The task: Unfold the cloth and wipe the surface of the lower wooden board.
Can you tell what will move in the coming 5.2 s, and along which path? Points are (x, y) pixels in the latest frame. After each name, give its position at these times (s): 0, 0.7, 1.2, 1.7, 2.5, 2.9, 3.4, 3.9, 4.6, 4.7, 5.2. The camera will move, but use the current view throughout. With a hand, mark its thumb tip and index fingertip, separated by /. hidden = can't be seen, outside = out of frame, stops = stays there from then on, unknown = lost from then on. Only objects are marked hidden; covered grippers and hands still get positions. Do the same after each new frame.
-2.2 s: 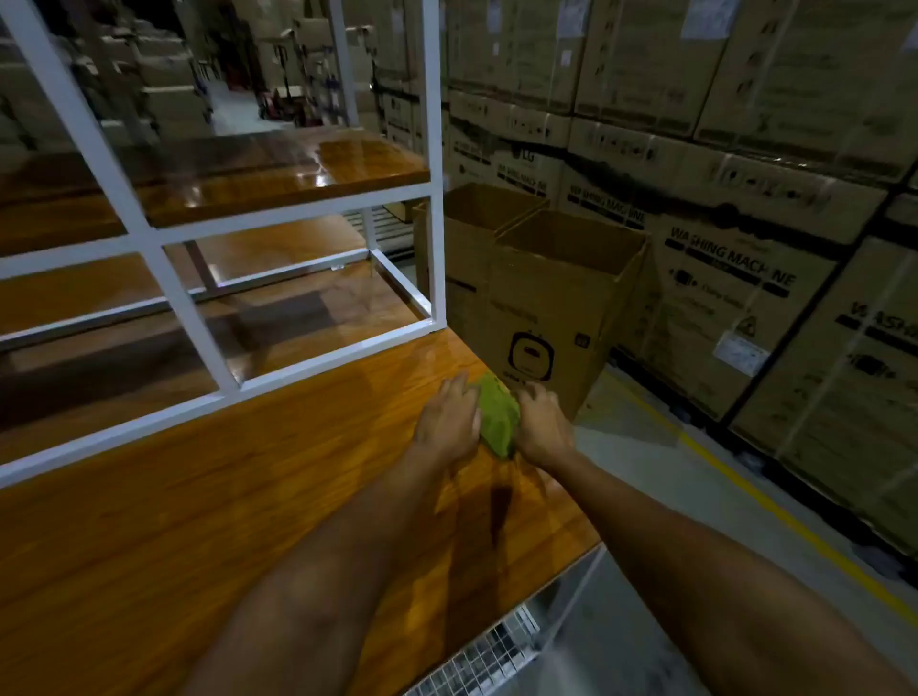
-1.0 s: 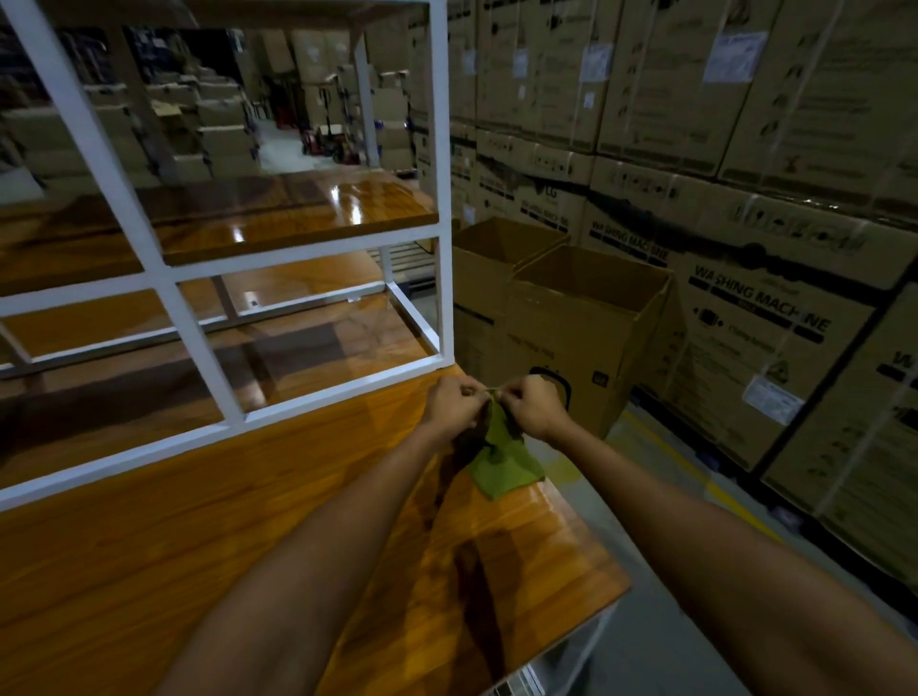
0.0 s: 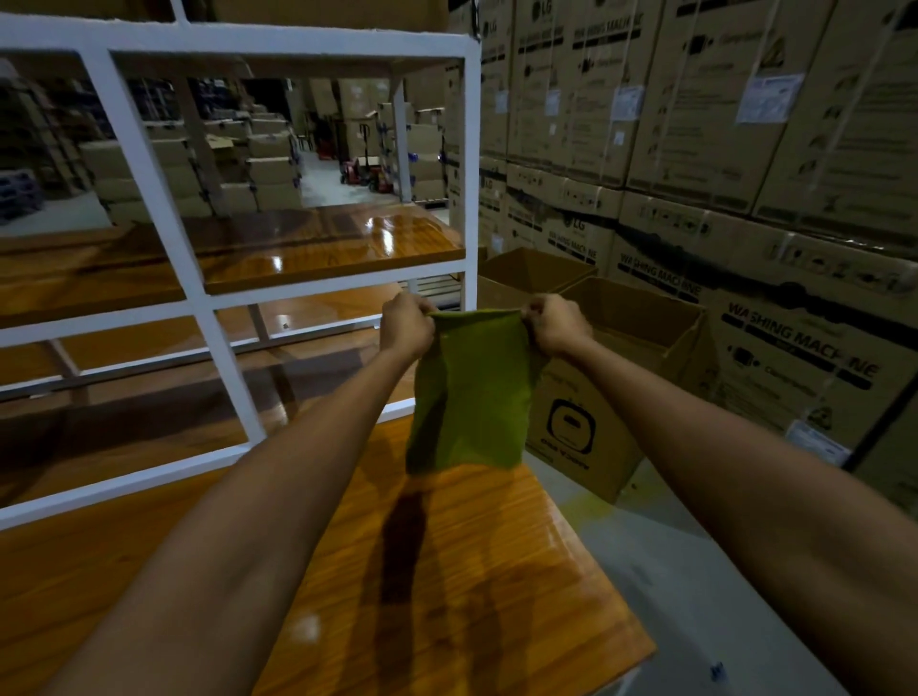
green cloth: (473, 387) (465, 530) (471, 522) (478, 543) (511, 605) (540, 587) (512, 600) (487, 608) (519, 595) (511, 592) (505, 595)
left hand: (423, 322)/(435, 320) (439, 561)/(423, 558) (462, 542)/(451, 505) (471, 568)/(456, 526) (506, 612)/(499, 567) (539, 583)/(528, 536) (506, 604)/(490, 558) (481, 584)/(471, 539) (524, 592)/(519, 540) (511, 592)/(504, 539) (507, 587)/(498, 538)
right hand: (524, 307)/(522, 317) (511, 583)/(516, 571) (465, 548)/(476, 516) (476, 580)/(482, 538) (504, 633)/(516, 590) (542, 610)/(540, 562) (514, 628)/(505, 578) (485, 607)/(481, 560) (534, 590)/(525, 550) (522, 589)/(517, 547) (511, 595)/(511, 549)

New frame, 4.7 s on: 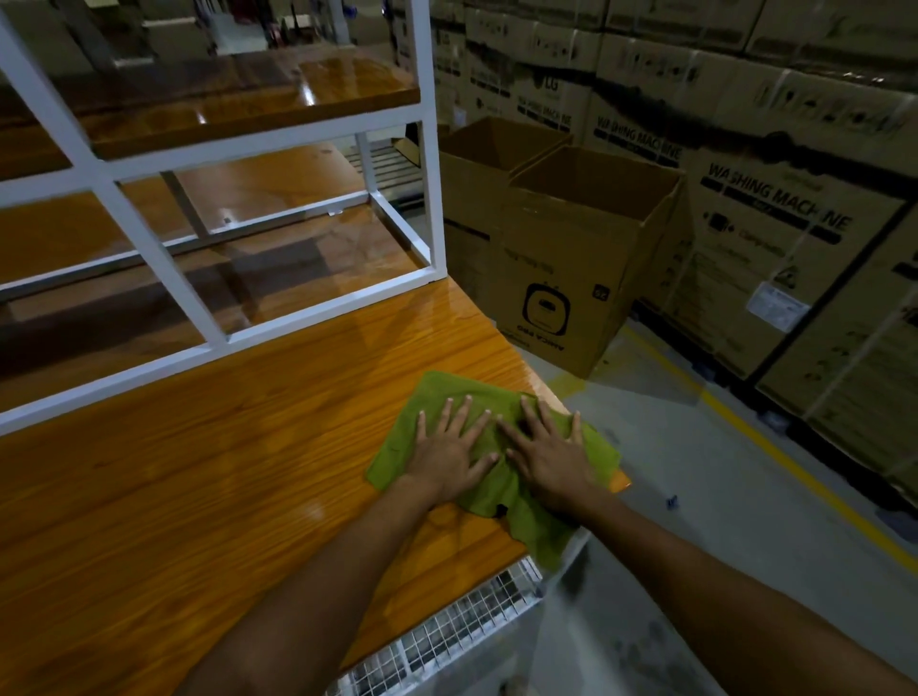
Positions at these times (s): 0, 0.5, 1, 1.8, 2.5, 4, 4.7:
green cloth: (495, 452) (489, 455) (465, 416) (445, 399) (440, 351) (412, 326) (378, 349)
left hand: (495, 452)/(486, 407) (491, 447)/(480, 407) (471, 416)/(457, 377) (449, 390)/(434, 358) (439, 339)/(431, 315) (407, 314)/(402, 296) (372, 341)/(362, 319)
right hand: (506, 447)/(498, 413) (496, 454)/(493, 415) (475, 424)/(463, 388) (451, 398)/(445, 367) (443, 345)/(443, 320) (411, 313)/(416, 291) (378, 335)/(378, 312)

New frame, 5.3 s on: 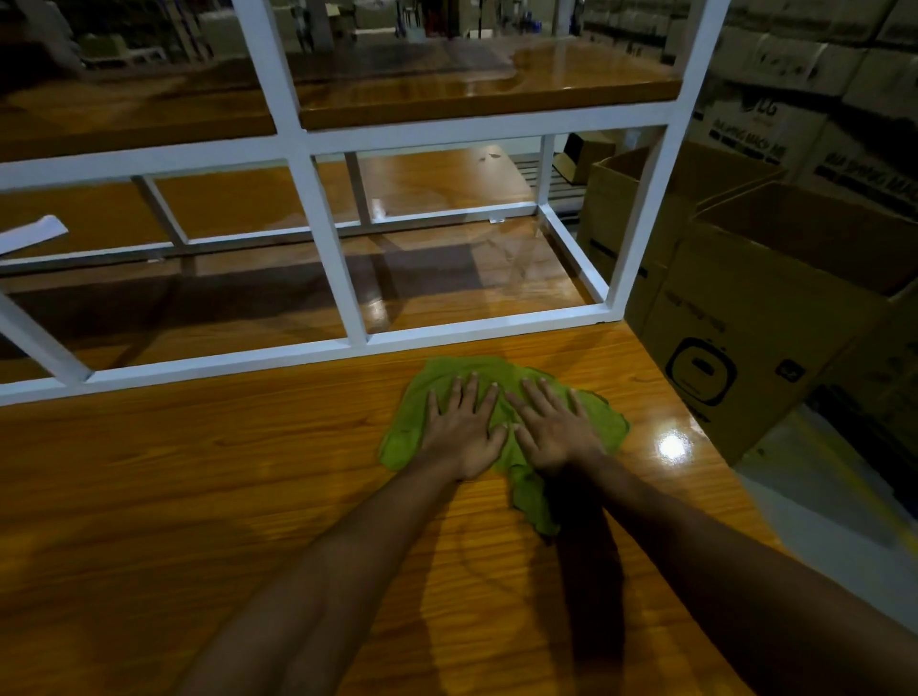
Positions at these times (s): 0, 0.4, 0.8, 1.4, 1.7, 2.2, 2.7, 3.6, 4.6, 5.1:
green cloth: (505, 431) (496, 399) (467, 446) (499, 455) (466, 496) (523, 530) (460, 613) outside outside outside
left hand: (504, 421)/(492, 380) (492, 390)/(486, 357) (463, 436)/(451, 396) (495, 449)/(487, 409) (462, 483)/(449, 437) (521, 525)/(507, 469) (460, 611)/(447, 534) outside/(441, 654) outside/(333, 669) outside
right hand: (514, 422)/(508, 386) (499, 388)/(502, 358) (471, 435)/(470, 398) (501, 441)/(508, 403) (469, 484)/(472, 439) (530, 523)/(532, 472) (471, 615)/(473, 547) outside/(477, 679) outside/(377, 664) outside

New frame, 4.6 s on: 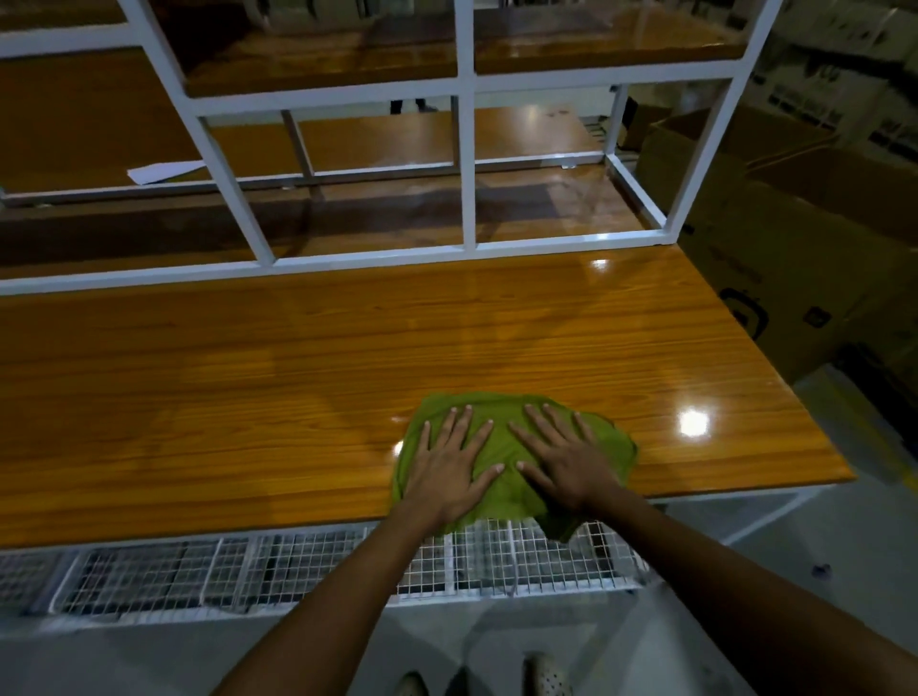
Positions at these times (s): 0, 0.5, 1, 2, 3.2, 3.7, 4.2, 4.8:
green cloth: (506, 458) (430, 478) (413, 450) (410, 423) (443, 399) (471, 353) (429, 351) (465, 329)
left hand: (500, 462)/(487, 416) (420, 481)/(411, 433) (403, 439)/(402, 403) (405, 411)/(407, 381) (443, 388)/(436, 353) (467, 338)/(466, 312) (426, 335)/(423, 313) (460, 314)/(458, 292)
right hand: (516, 458)/(512, 419) (434, 486)/(434, 450) (409, 439)/(423, 405) (406, 415)/(425, 385) (439, 390)/(449, 366) (470, 346)/(483, 331) (429, 342)/(438, 321) (466, 332)/(475, 323)

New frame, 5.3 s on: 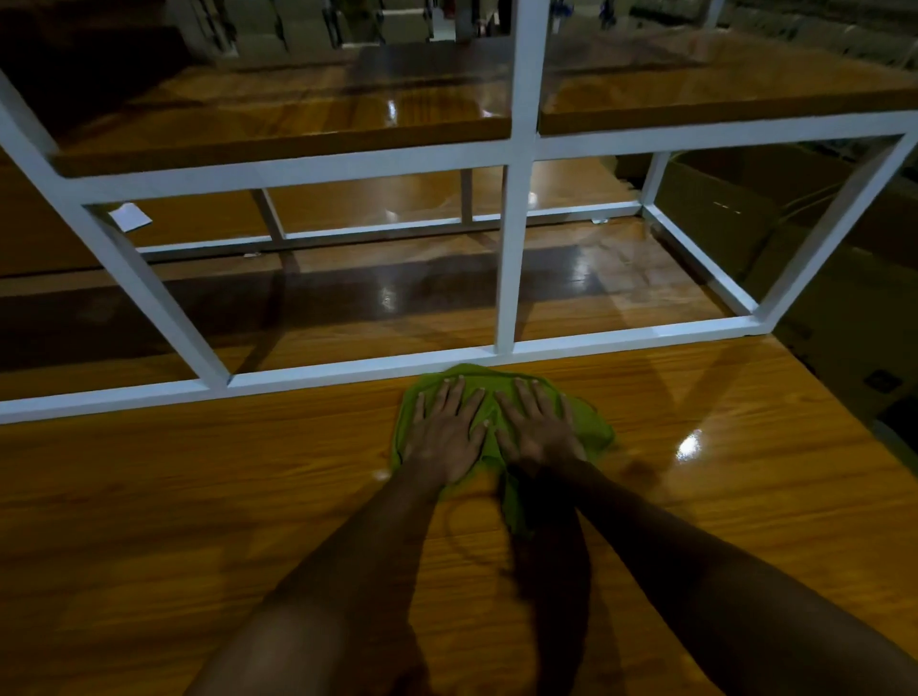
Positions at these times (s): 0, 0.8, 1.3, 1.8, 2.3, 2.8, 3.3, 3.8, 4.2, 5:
green cloth: (493, 428) (435, 489) (433, 431) (342, 494) (404, 514) (374, 477) (316, 556) (364, 564) (307, 596) (317, 656)
left hand: (485, 417)/(479, 383) (428, 479)/(419, 434) (420, 420)/(419, 386) (332, 482)/(329, 439) (394, 507)/(391, 457) (361, 465)/(361, 427) (305, 538)/(302, 488) (349, 550)/(352, 496) (293, 580)/(300, 524) (306, 637)/(317, 569)
right hand: (493, 422)/(499, 386) (437, 484)/(439, 441) (432, 417)/(439, 385) (343, 487)/(347, 445) (397, 510)/(414, 469) (369, 470)/(381, 426) (316, 544)/(326, 493) (368, 559)/(378, 501) (303, 583)/(321, 527) (302, 659)/(343, 577)

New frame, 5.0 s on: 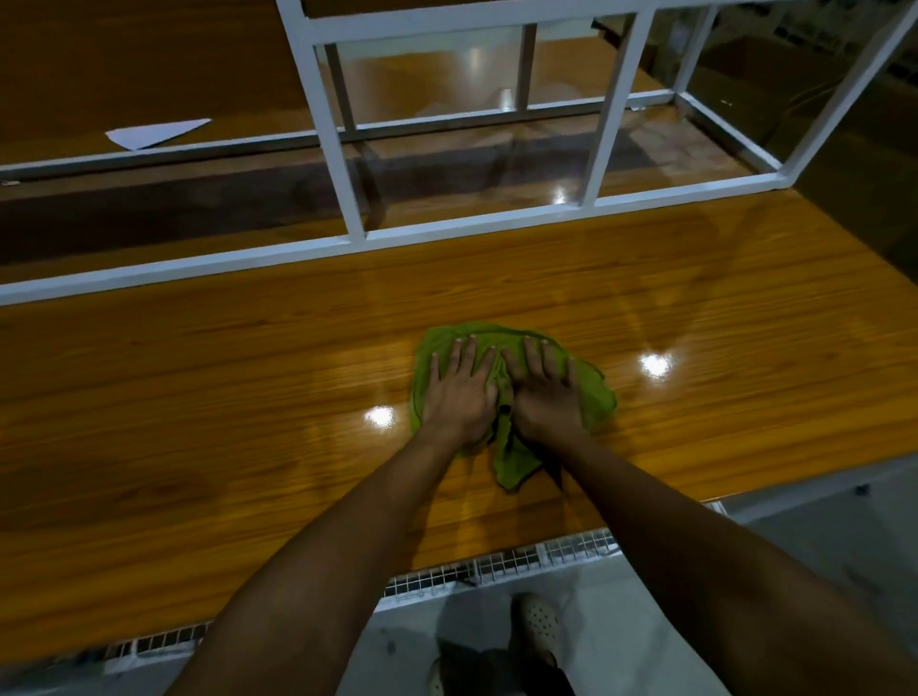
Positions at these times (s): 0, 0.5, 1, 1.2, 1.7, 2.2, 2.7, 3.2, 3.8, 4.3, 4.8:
green cloth: (503, 393) (463, 447) (496, 444) (470, 455) (462, 495) (403, 525) (368, 501) (274, 512) (239, 544) (318, 475) (330, 408)
left hand: (494, 381)/(489, 345) (458, 429)/(444, 387) (488, 433)/(478, 390) (459, 446)/(449, 403) (456, 499)/(434, 443) (389, 542)/(375, 482) (352, 491)/(342, 442) (259, 486)/(250, 447) (224, 546)/(217, 489) (300, 456)/(308, 425) (318, 394)/(316, 360)
right hand: (504, 384)/(509, 347) (465, 441)/(466, 402) (499, 433)/(501, 392) (471, 442)/(473, 402) (469, 505)/(461, 453) (413, 538)/(409, 482) (363, 494)/(374, 443) (267, 513)/(275, 459) (235, 542)/(253, 490) (315, 460)/(332, 414) (325, 404)/(335, 361)

